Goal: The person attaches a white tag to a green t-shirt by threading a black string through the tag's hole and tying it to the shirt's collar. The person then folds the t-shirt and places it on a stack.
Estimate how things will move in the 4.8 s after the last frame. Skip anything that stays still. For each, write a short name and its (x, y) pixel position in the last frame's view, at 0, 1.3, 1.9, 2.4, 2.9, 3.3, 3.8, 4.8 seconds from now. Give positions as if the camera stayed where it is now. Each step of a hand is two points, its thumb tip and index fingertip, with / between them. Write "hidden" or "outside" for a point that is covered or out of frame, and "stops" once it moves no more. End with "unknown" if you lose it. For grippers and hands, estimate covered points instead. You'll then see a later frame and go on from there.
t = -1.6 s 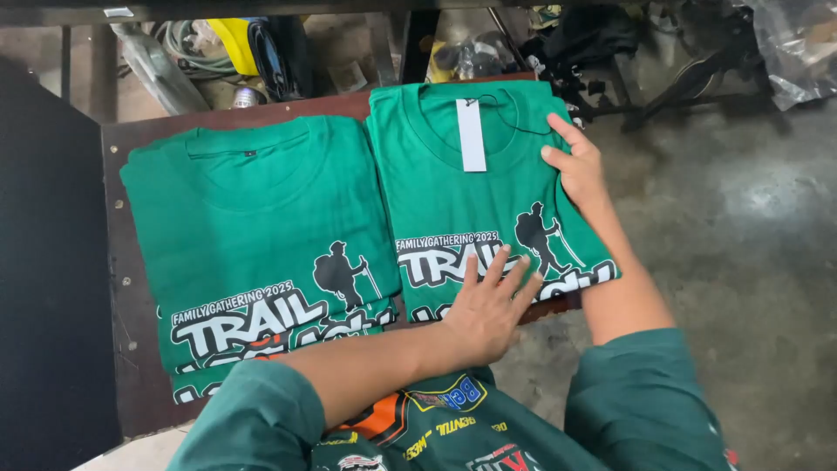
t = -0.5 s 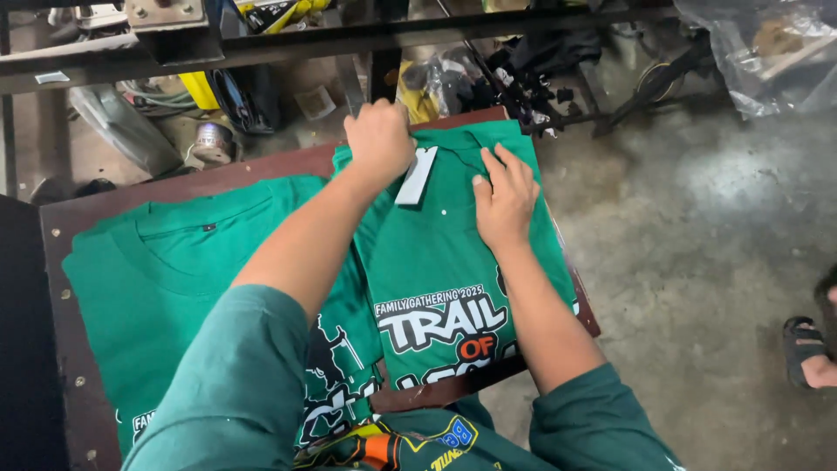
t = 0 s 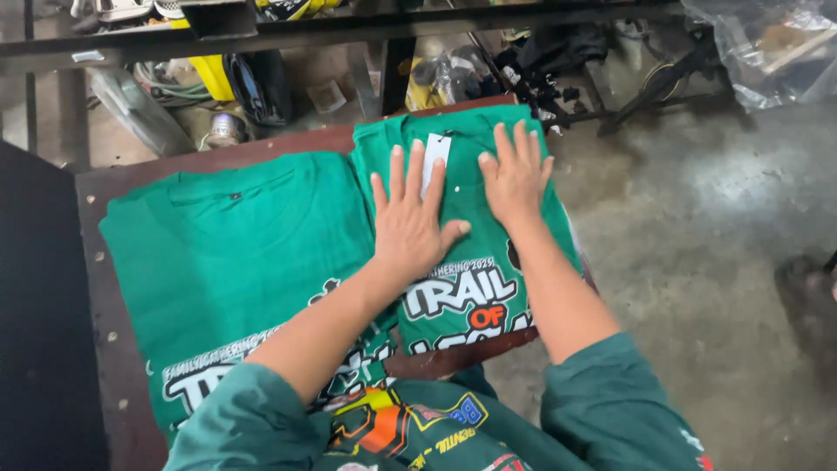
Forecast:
folded green t-shirt with blank white tag: (460, 235) (447, 220) stops
white printed hang tag with black string: hidden outside outside outside outside outside outside (84, 267)
left hand: (469, 225)/(440, 162) (433, 349)/(424, 321) outside outside outside outside outside outside
right hand: (483, 157)/(499, 127) (443, 352)/(438, 302) (91, 316)/(67, 299) outside outside outside outside (29, 198)/(37, 199)

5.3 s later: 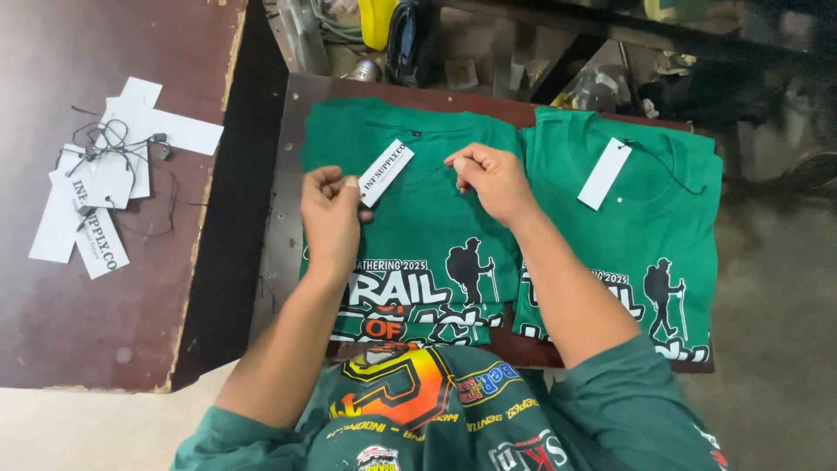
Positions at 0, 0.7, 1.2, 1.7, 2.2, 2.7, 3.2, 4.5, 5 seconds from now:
white printed hang tag with black string: (385, 173) (385, 174) hidden hidden hidden (392, 191) (390, 194) (393, 193) (396, 191)
left hand: (352, 182)/(336, 174) (448, 183)/(447, 179) (411, 131)/(404, 133) (405, 140)/(401, 140) (403, 139)/(398, 142) (401, 135)/(397, 136) (399, 136)/(395, 138) (409, 132)/(407, 132) (404, 127)/(404, 129)
right hand: (457, 162)/(449, 162) (449, 175)/(454, 195) (432, 135)/(426, 123) (425, 138)/(424, 130) (426, 141)/(428, 136) (430, 127)/(433, 129) (425, 137)/(426, 135) (425, 129)/(430, 128) (425, 127)/(429, 126)

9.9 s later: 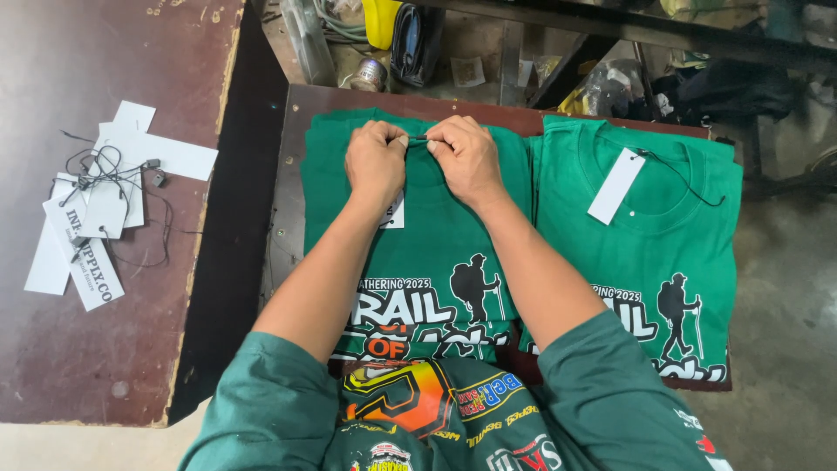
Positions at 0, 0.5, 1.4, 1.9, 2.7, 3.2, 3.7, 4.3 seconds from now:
right hand: (428, 143)/(430, 145) (427, 143)/(429, 146) (424, 145)/(427, 148) (426, 148)/(426, 151) (442, 154)/(441, 148) (436, 154)/(434, 151) (433, 146)/(431, 146) (425, 147)/(423, 140)

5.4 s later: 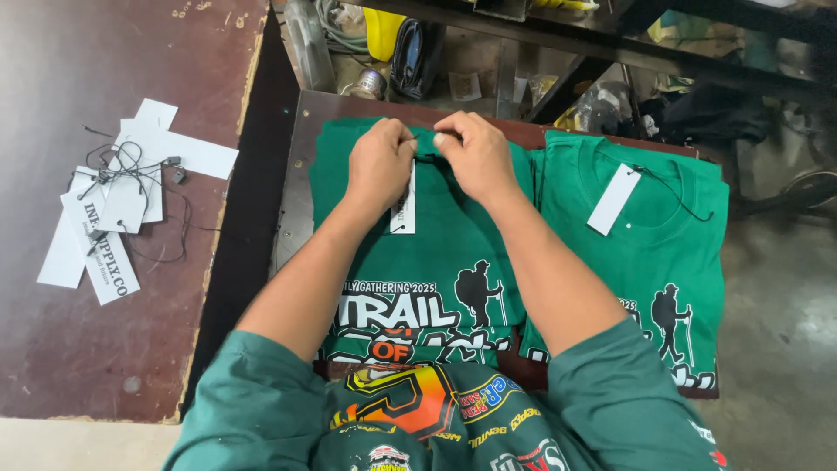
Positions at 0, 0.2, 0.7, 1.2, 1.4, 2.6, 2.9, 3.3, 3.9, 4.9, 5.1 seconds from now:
left hand: (411, 145)/(408, 147) (409, 147)/(405, 151) (423, 163)/(414, 165) (425, 161)/(416, 163) (424, 164)/(416, 165) (424, 160)/(416, 163) (416, 150)/(412, 153) (416, 154)/(415, 154) stops
right hand: (439, 138)/(439, 134) (430, 156)/(429, 153) (432, 142)/(438, 146) (436, 131)/(435, 130) (427, 144)/(429, 142) (436, 160)/(438, 158) stops

